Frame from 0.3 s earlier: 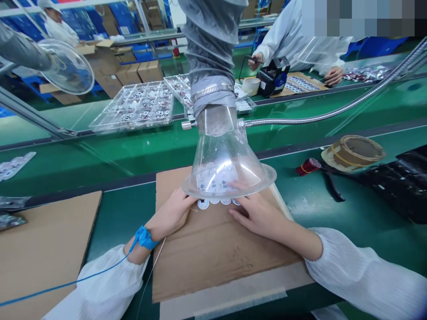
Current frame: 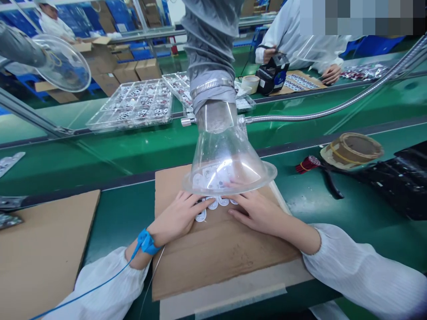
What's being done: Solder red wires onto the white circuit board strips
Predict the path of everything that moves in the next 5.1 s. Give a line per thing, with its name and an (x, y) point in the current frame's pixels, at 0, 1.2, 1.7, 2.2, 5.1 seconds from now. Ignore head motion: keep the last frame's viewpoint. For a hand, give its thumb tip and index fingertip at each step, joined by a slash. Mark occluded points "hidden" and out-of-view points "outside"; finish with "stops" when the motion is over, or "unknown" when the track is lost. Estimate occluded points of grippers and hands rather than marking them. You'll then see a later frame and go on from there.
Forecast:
thin silver solder wire: (160, 256) (222, 220) (157, 224) (162, 231) (168, 225)
black soldering iron: hidden outside outside (353, 182) (273, 186)
left hand: (193, 207)/(216, 198) (216, 221)/(214, 228) (181, 186)/(185, 182) (184, 183)/(179, 186) (184, 183)/(177, 183)
right hand: (231, 208)/(222, 198) (256, 223)/(256, 228) unknown

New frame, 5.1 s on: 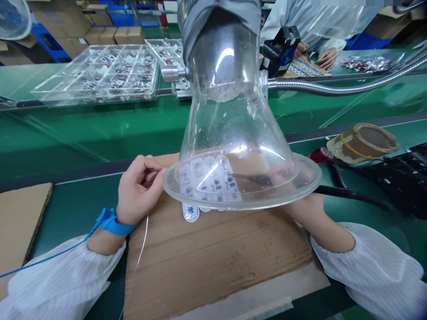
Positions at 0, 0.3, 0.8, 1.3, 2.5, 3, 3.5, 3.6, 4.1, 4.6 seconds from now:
thin silver solder wire: (145, 232) (146, 233) (146, 234) (146, 234) (137, 230) (137, 233) stops
black soldering iron: (284, 182) (277, 187) (271, 190) (273, 186) (270, 184) (252, 187) (250, 189) (250, 188) (246, 192) (246, 195)
left hand: (171, 175)/(161, 176) (172, 174)/(162, 176) (173, 174)/(162, 178) (171, 172)/(160, 175) (157, 165)/(148, 172) (161, 170)/(154, 176) stops
right hand: (267, 175)/(269, 178) (260, 176)/(261, 180) (251, 181)/(253, 184) (259, 176)/(260, 184) (251, 171)/(254, 181) (234, 181)/(236, 183) (233, 180)/(236, 184) (235, 178)/(238, 185) (228, 180)/(231, 185) (225, 185)/(227, 186)

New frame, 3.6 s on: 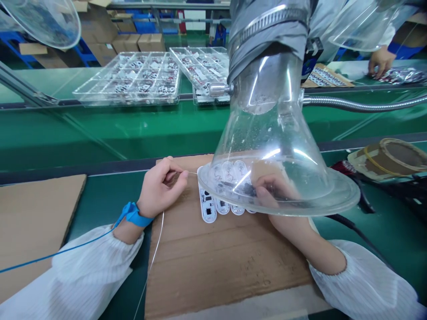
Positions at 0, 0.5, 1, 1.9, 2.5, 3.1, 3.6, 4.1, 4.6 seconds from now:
thin silver solder wire: (161, 230) (161, 230) (161, 230) (160, 232) (160, 231) (160, 233) (176, 234) (199, 264) (202, 264)
black soldering iron: (270, 197) (267, 201) (267, 204) (260, 208) (263, 208) (258, 208) (313, 220) (336, 246) (328, 245)
left hand: (186, 173)/(181, 176) (184, 172)/(180, 176) (185, 173)/(181, 177) (183, 175)/(179, 178) (180, 174)/(177, 179) (183, 177)/(180, 183) (194, 181)/(192, 188) (235, 204)/(229, 209) (239, 205)/(236, 206)
right hand: (256, 186)/(257, 192) (249, 187)/(250, 192) (245, 192)/(247, 193) (241, 195)/(241, 199) (245, 191)/(246, 199) (234, 201)/(234, 199) (296, 205)/(290, 208) (318, 229)/(311, 232) (308, 229)/(303, 232)

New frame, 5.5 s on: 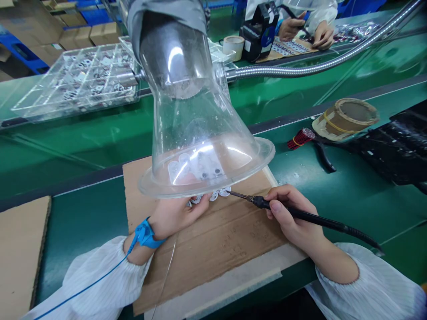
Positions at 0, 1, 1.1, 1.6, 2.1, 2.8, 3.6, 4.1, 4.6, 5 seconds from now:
thin silver solder wire: (173, 252) (165, 252) (165, 253) (166, 253) (165, 254) (165, 254) (144, 251) (153, 258) stops
black soldering iron: (284, 208) (280, 205) (274, 206) (271, 207) (270, 208) (267, 209) (263, 199) (256, 204) stops
left hand: (207, 191)/(206, 195) (194, 194)/(192, 201) (194, 194)/(193, 200) (198, 193)/(195, 200) (199, 194)/(194, 203) (199, 196)/(198, 200) (174, 190)/(178, 189) (179, 200)/(178, 208) (183, 200)/(181, 206) (183, 200)/(181, 206)
right hand: (268, 202)/(267, 202) (267, 196)/(263, 199) (261, 196)/(257, 200) (257, 198)/(254, 202) (256, 198)/(254, 202) (251, 205)/(250, 203) (247, 190)/(246, 195) (241, 196)/(240, 200) (239, 197)/(238, 199) (236, 197)/(235, 201)

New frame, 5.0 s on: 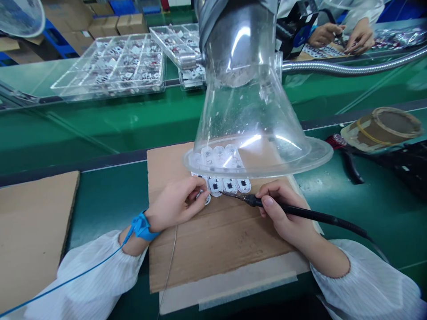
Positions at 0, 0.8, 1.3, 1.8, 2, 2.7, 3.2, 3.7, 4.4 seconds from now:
thin silver solder wire: (175, 244) (173, 245) (170, 244) (157, 248) (157, 250) stops
black soldering iron: (279, 206) (274, 206) (277, 205) (280, 205) (270, 209) (267, 211) (263, 211) (262, 211) (257, 213)
left hand: (205, 192)/(201, 197) (204, 192)/(201, 198) (196, 189)/(198, 192) (184, 196)/(181, 199) (183, 198)/(184, 202) stops
right hand: (260, 196)/(258, 199) (256, 200)/(254, 199) (260, 200)/(257, 198) (267, 195)/(262, 197) (256, 197)/(252, 201) (252, 201)/(249, 204) (247, 202)/(245, 205) (246, 203)/(244, 204) (240, 210)/(239, 206)

